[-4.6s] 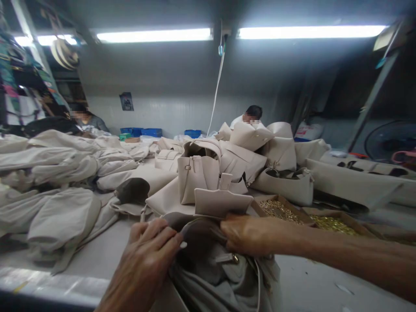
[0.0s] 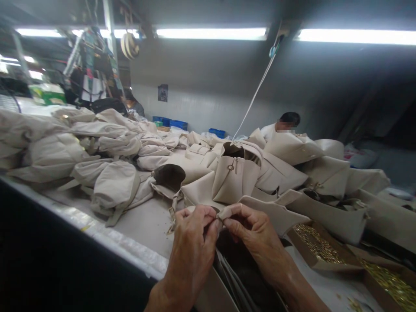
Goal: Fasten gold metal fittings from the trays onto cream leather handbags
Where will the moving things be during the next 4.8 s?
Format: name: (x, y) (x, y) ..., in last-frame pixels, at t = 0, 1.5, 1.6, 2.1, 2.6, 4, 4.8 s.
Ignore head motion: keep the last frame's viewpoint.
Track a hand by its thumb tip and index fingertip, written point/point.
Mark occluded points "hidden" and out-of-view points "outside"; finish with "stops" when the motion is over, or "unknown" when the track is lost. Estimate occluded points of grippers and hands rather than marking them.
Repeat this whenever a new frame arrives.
cream leather handbag with fabric lining: (235, 264) (246, 293) (244, 294) (243, 300) (237, 289) outside outside
small gold metal fitting: (220, 220) (223, 228) (223, 228) hidden hidden hidden hidden
left hand: (213, 219)/(216, 219) (200, 237)/(201, 222) (202, 234)/(205, 223) (203, 226)/(202, 221) (203, 228)/(205, 224) (243, 212)/(241, 208) outside
right hand: (222, 218)/(221, 220) (225, 226)/(223, 230) (226, 225)/(223, 230) (213, 243)/(213, 248) (208, 236)/(212, 242) (400, 233)/(389, 249) outside

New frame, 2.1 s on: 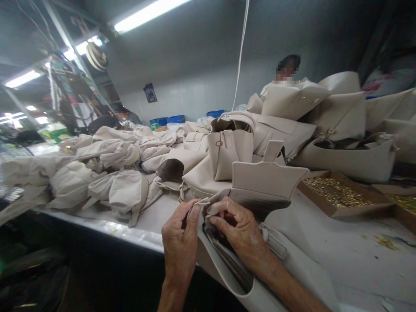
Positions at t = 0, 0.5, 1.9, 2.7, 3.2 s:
cream leather handbag with fabric lining: (246, 260) (238, 252) (252, 269) (383, 311) outside
left hand: (198, 206)/(199, 202) (198, 207)/(202, 203) (222, 182)/(223, 179) (412, 243)/(408, 248) (348, 236)/(311, 250)
right hand: (210, 218)/(211, 222) (205, 213)/(211, 217) (404, 152)/(394, 174) (381, 283)/outside (319, 273)/(390, 231)

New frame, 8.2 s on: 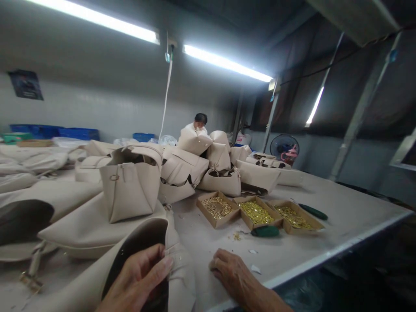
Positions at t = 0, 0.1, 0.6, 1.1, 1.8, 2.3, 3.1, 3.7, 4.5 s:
cream leather handbag with fabric lining: (133, 273) (127, 278) outside outside outside outside outside outside outside
small gold metal fitting: hidden hidden (181, 249) (171, 257) (165, 256) hidden hidden hidden hidden
left hand: (177, 256)/(170, 272) (176, 255)/(170, 271) (171, 255)/(170, 267) (167, 254)/(162, 270) (163, 255)/(162, 268) (163, 254)/(158, 269) (160, 253)/(159, 267) (163, 255)/(160, 268) (151, 261)/(155, 261)
right hand: (214, 270)/(213, 278) (216, 269)/(213, 278) (184, 247)/(186, 253) (174, 256)/(174, 263) (164, 254)/(177, 261) (162, 249)/(176, 259) (163, 248)/(174, 257) (163, 248)/(174, 261) (167, 246)/(170, 248)

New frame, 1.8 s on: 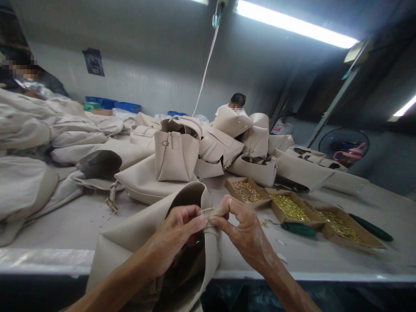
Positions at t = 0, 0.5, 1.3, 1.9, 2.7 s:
cream leather handbag with fabric lining: (162, 249) (163, 248) (162, 247) (163, 249) (163, 261)
left hand: (212, 216)/(206, 227) (211, 216)/(203, 226) (209, 214)/(204, 225) (210, 217)/(204, 226) (203, 217)/(202, 219)
right hand: (209, 216)/(220, 225) (208, 211)/(219, 224) (209, 211)/(217, 221) (208, 211)/(217, 225) (212, 210)/(215, 213)

